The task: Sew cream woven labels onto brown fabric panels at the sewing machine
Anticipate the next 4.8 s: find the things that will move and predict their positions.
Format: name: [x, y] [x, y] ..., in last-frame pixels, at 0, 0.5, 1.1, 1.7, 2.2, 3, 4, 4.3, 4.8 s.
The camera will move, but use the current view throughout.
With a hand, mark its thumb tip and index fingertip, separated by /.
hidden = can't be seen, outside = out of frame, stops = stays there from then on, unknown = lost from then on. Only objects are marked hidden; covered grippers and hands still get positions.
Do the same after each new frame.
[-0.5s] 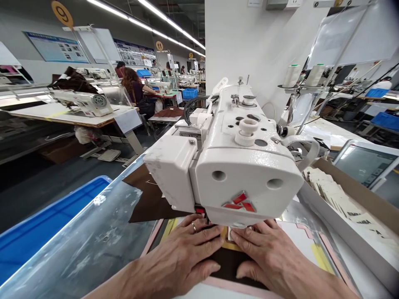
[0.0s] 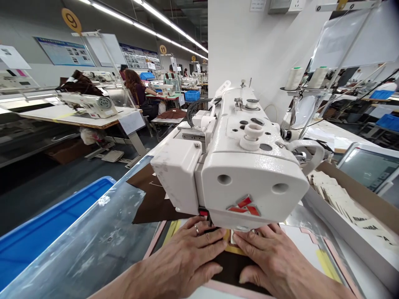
brown fabric panel: [231, 262] [231, 263] [230, 264] [230, 265] [229, 244] [233, 247] [218, 264] [224, 265] [206, 260]
cream woven label: [234, 238] [235, 238] [234, 237] [234, 239] hidden hidden [220, 233] [225, 235] [220, 234]
left hand: [222, 266]/[232, 246] [222, 265]/[232, 247] [221, 266]/[232, 246] [222, 267]/[233, 249] [219, 245]/[231, 230] [216, 248]/[228, 231] [210, 257]/[216, 245] [220, 263]/[228, 245] [180, 277]/[198, 251]
right hand: [236, 277]/[232, 237] [235, 276]/[231, 239] [236, 278]/[233, 237] [237, 279]/[234, 239] [239, 249]/[241, 240] [248, 249]/[243, 231] [231, 283]/[225, 250] [228, 284]/[227, 250] [232, 278]/[228, 251]

